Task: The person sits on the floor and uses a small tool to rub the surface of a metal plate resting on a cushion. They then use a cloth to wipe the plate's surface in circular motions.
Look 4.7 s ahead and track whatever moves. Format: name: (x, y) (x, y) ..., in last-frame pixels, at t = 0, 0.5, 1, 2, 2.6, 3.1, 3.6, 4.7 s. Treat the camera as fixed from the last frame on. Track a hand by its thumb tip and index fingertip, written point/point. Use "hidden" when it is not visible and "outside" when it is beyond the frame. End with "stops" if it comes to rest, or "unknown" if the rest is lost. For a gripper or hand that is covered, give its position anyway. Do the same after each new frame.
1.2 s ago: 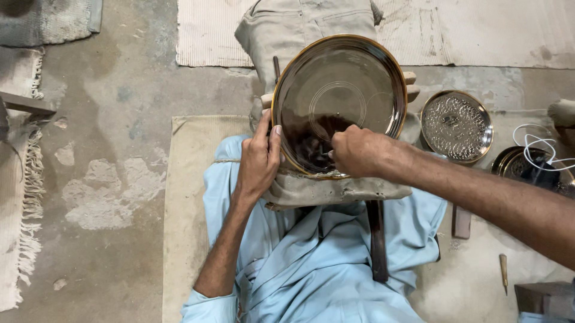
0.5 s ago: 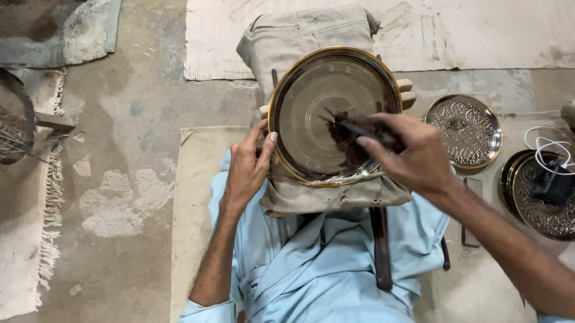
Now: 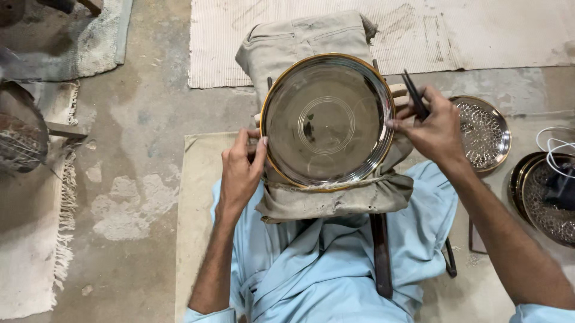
small dark metal divider tool: (415, 96) (396, 91) (334, 158) (329, 158) (318, 158) hidden hidden (313, 163)
left hand: (264, 137)/(261, 134) (275, 167)/(267, 167) (321, 166)/(326, 153) (320, 169)/(327, 155) (305, 161)/(311, 146) (317, 172)/(319, 157) (311, 171)/(315, 164) (289, 151)/(290, 139)
right hand: (389, 121)/(407, 106) (378, 116)/(387, 102) (356, 171)/(343, 157) (349, 168)/(334, 155) (342, 174)/(336, 164) (344, 171)/(334, 163) (336, 171)/(321, 160) (324, 174)/(327, 165)

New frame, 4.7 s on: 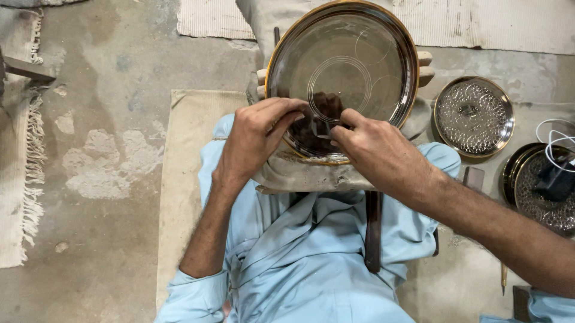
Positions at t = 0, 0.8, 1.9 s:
left hand: (299, 117)/(301, 103) (314, 141)/(322, 128) (311, 141)/(324, 130)
right hand: (336, 147)/(340, 136) (343, 141)/(336, 126) (331, 153)/(320, 141)

